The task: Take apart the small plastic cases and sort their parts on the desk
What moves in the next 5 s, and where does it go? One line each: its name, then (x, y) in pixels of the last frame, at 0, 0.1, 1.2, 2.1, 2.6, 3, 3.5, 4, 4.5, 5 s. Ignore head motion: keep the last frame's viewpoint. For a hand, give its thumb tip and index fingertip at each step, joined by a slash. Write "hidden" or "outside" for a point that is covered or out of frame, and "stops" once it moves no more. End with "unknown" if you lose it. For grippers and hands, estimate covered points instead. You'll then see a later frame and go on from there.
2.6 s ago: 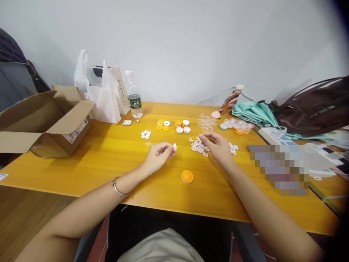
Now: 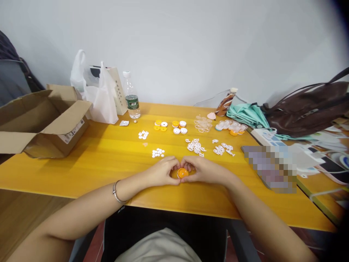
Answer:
orange-slice patterned lid: (183, 173) (183, 175) (180, 130) (177, 130) stops
round white case base: hidden hidden (181, 176) (180, 174) (177, 174) (177, 173) stops
left hand: (182, 183)/(179, 174) (181, 182)/(178, 173) (179, 183)/(180, 171) (179, 180)/(180, 176) (177, 176)/(173, 174) (177, 174)/(174, 173) (176, 177)/(174, 174) (156, 150)/(158, 151) (168, 158)/(171, 158) (178, 171)/(178, 171)
right hand: (183, 181)/(182, 173) (185, 179)/(181, 173) (180, 133)/(180, 126) (182, 183)/(180, 174) (173, 183)/(179, 172) (173, 183)/(179, 172) (173, 182)/(179, 172) (177, 179)/(175, 172) (180, 180)/(174, 170) (177, 175)/(181, 172)

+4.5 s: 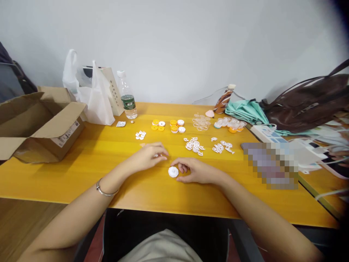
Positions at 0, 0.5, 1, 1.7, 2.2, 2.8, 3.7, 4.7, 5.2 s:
left hand: (166, 158)/(169, 157) (176, 170)/(177, 170) (175, 173)/(172, 171) (155, 147)/(151, 148) (156, 151)/(151, 154) (175, 171)/(175, 167) (174, 170)/(171, 169) (174, 170)/(170, 170) (171, 163)/(169, 162)
right hand: (179, 179)/(173, 169) (175, 175)/(179, 172) (176, 177)/(182, 173) (176, 178)/(173, 170) (177, 179)/(174, 170) (177, 179)/(178, 172) (175, 178)/(178, 170) (175, 175)/(179, 171) (175, 175)/(175, 170)

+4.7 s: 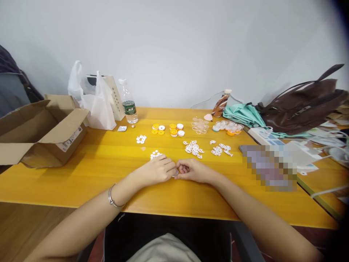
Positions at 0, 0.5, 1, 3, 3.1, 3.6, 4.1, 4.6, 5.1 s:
round white case base: (175, 173) (173, 172) (173, 171) (154, 131) stops
round blue and white case base: (215, 129) (215, 129) (215, 129) hidden hidden hidden (177, 154) (173, 164) (174, 167)
clear plastic dome lid: hidden hidden hidden hidden hidden (214, 121) (180, 148) (174, 161) (175, 165)
left hand: (174, 173)/(170, 173) (171, 166)/(169, 165) (142, 150)/(141, 152) unknown
right hand: (175, 178)/(179, 173) (175, 178)/(175, 173) (176, 178)/(174, 170) (215, 125)/(218, 120) (215, 125)/(217, 121) (212, 122)/(212, 117) (178, 148)/(181, 146) (167, 167)/(174, 162) (170, 169)/(173, 166)

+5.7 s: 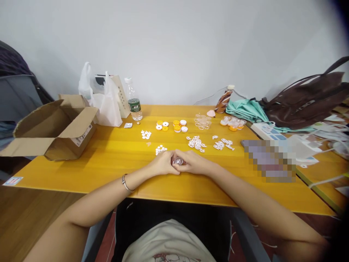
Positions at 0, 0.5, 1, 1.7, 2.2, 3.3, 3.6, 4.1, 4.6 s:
round blue and white case base: (178, 162) (177, 166) (175, 173) (178, 163) stops
clear plastic dome lid: (179, 161) (183, 159) (183, 168) (182, 160) (180, 161) (180, 160) (180, 162) (181, 161) (188, 154)
left hand: (179, 171)/(176, 163) (183, 171)/(179, 162) (184, 180)/(181, 178) (181, 169)/(176, 163) stops
right hand: (176, 166)/(175, 162) (180, 163)/(179, 160) (175, 167)/(180, 167) (179, 165)/(178, 157) (181, 167)/(178, 156) (179, 167)/(177, 161) (180, 167)/(176, 163) (178, 167)/(177, 160) (185, 159)/(182, 153)

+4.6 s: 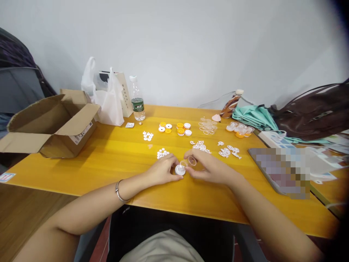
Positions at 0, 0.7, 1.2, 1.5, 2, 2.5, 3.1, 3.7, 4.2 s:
small white plastic gear assembly: (180, 169) (181, 170) (182, 170) (181, 170) (186, 153) (189, 144) (178, 154) stops
left hand: (182, 177)/(178, 169) (183, 180)/(180, 170) (185, 181)/(182, 171) (184, 180)/(185, 172) (181, 178)/(185, 169) (181, 157)/(186, 146) (181, 160)/(183, 151) (178, 158)/(183, 153) (179, 157)/(179, 150)
right hand: (188, 166)/(186, 160) (218, 130)/(222, 122) (187, 166)/(185, 163) (182, 172)/(181, 171) (186, 155)/(185, 152) (190, 146)/(189, 133) (182, 156)/(182, 152) (182, 157)/(181, 153) (184, 153)/(182, 152)

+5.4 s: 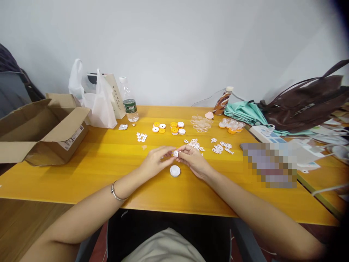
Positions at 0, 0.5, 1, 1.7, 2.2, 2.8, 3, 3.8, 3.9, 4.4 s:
small white plastic gear assembly: (176, 154) (169, 147) (169, 147) (173, 151) (176, 155) (174, 154) (170, 150) (172, 150) (171, 150) (176, 153)
left hand: (174, 159)/(178, 151) (169, 151)/(169, 147) (167, 148)/(172, 141) (173, 153)/(172, 155) (175, 154)/(175, 161) (174, 153)/(173, 160) (171, 151)/(170, 157) (171, 151)/(170, 157) (171, 151)/(171, 157) (175, 156)/(175, 164)
right hand: (176, 152)/(178, 152) (187, 140)/(187, 140) (194, 138)/(192, 138) (175, 154)/(173, 153) (176, 150)/(177, 154) (175, 153)/(176, 155) (182, 145)/(183, 146) (193, 138)/(192, 138) (193, 137)/(191, 137) (176, 152)/(176, 150)

